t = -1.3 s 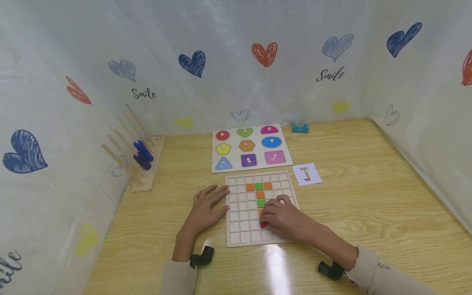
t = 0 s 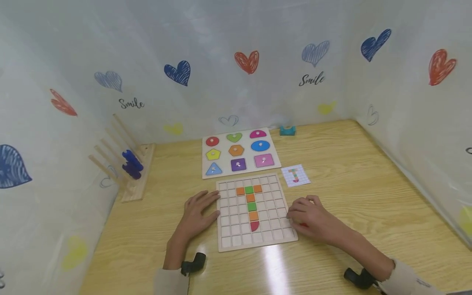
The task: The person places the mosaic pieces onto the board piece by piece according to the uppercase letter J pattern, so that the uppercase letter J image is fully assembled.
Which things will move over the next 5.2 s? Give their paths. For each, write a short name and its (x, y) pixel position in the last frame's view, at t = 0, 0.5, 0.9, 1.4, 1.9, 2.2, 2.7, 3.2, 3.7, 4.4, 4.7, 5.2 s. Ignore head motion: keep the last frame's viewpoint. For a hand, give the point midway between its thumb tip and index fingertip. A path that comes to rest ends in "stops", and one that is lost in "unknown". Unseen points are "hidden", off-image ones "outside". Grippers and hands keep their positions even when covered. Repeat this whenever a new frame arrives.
red quarter-circle mosaic piece: hidden (303, 225) (303, 226) (304, 224) (297, 221) (291, 221) (280, 221) (274, 222) (269, 222) (261, 223) (257, 223) (252, 224)
right hand: (290, 223) (300, 227) (303, 229) (303, 228) (296, 226) (291, 225) (280, 226) (273, 227) (267, 228) (258, 228) (255, 229) (248, 230)

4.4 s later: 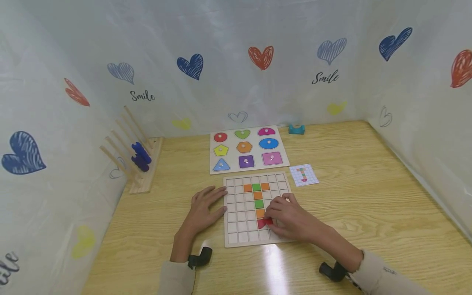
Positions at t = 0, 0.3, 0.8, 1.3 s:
red quarter-circle mosaic piece: (268, 221) (265, 221) (259, 222) (254, 224)
right hand: (265, 227) (263, 227) (256, 228) (250, 228)

